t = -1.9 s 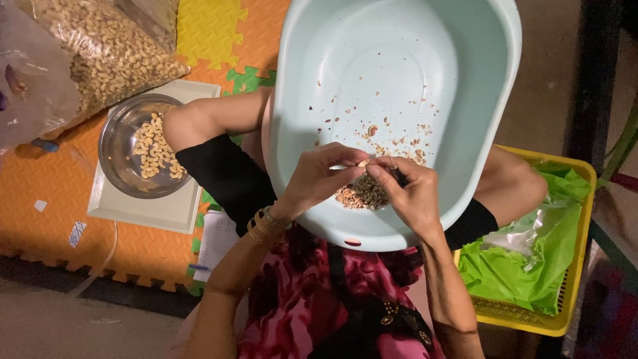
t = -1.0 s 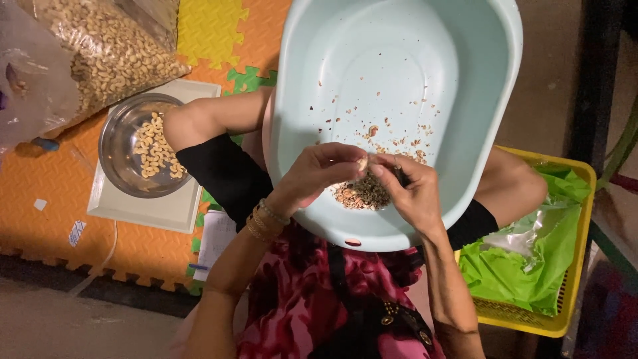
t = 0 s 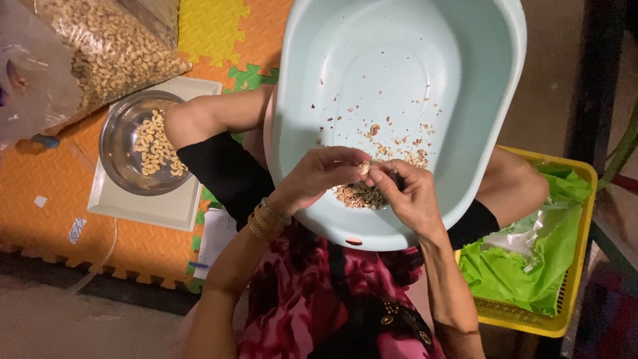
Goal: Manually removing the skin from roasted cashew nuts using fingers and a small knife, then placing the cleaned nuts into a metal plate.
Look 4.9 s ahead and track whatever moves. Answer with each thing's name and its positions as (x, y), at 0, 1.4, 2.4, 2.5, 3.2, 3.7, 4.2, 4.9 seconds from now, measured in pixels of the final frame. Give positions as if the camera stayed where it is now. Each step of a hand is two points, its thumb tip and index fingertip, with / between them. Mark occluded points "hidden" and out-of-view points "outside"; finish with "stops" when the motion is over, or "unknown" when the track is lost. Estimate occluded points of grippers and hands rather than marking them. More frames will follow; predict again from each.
small dark-handled knife: (397, 179) (399, 174) (400, 172) (400, 172) (399, 177) (439, 184) (408, 202) (413, 180)
left hand: (357, 175)/(365, 159) (361, 170)/(369, 156) (360, 168)/(367, 154) (359, 169)/(365, 155) (355, 158)/(362, 150) (358, 179)/(348, 183) (377, 203)/(378, 198) (209, 143)/(209, 133)
right hand: (371, 173)/(369, 180) (375, 167)/(374, 167) (374, 165)/(374, 163) (374, 165)/(374, 166) (372, 170)/(373, 162) (408, 174)/(405, 159) (387, 206)/(396, 190) (398, 184)/(396, 169)

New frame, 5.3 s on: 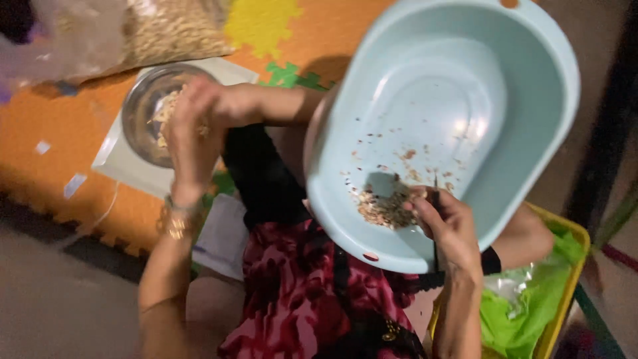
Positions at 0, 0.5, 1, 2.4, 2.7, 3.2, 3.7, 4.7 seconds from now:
small dark-handled knife: (436, 202) (450, 196) (443, 193) (455, 195) (456, 195) (453, 195) (450, 198) (412, 186)
cashew nut: hidden hidden hidden (426, 180) (426, 178) (422, 177) (418, 175) (402, 169)
left hand: (223, 109)/(215, 86) (369, 173)/(357, 180) (365, 179)/(358, 190) (421, 183)/(424, 174) (416, 176)/(421, 167) (414, 177)/(419, 167) (410, 181)/(418, 166) (396, 176)/(396, 162)
right hand: (419, 199)/(416, 194) (428, 185)/(429, 190) (425, 183)/(424, 173) (438, 181)/(431, 181) (438, 181)/(435, 179) (430, 184)/(432, 178) (433, 188)/(429, 178) (410, 195)/(405, 177)

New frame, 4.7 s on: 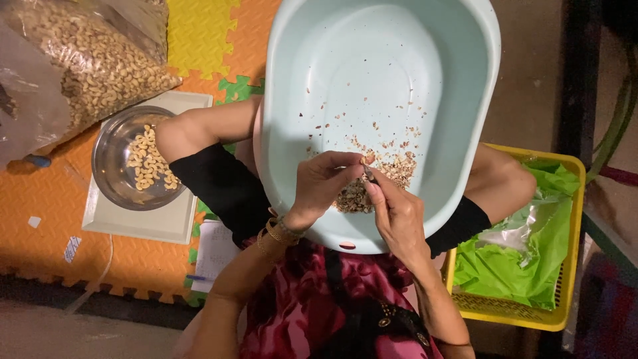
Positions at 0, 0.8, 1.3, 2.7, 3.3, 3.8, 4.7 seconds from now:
small dark-handled knife: (371, 177) (371, 179) (367, 174) (371, 176) (383, 167) (375, 171) (383, 168)
right hand: (370, 187)/(363, 170) (372, 185)/(362, 170) (366, 180)/(360, 164) (375, 182)/(368, 170) (389, 172)/(378, 165) (380, 179)/(374, 163) (390, 176)/(380, 162)

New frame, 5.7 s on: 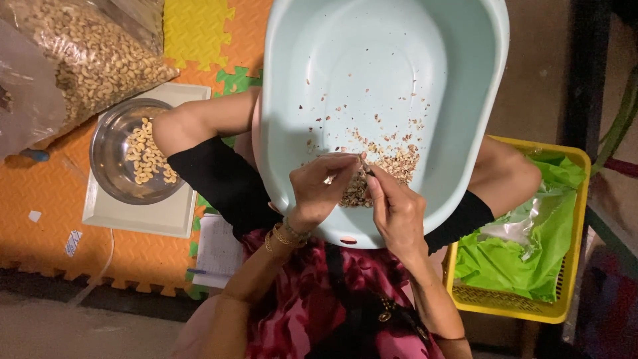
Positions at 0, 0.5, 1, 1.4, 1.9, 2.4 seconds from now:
small dark-handled knife: (369, 173) (375, 172) (372, 171) (379, 162) (371, 169) (377, 170)
right hand: (372, 178)/(365, 164) (379, 176)/(370, 163) (375, 177)/(368, 164) (386, 167)/(375, 154) (374, 178)/(368, 163) (380, 178)/(373, 164)

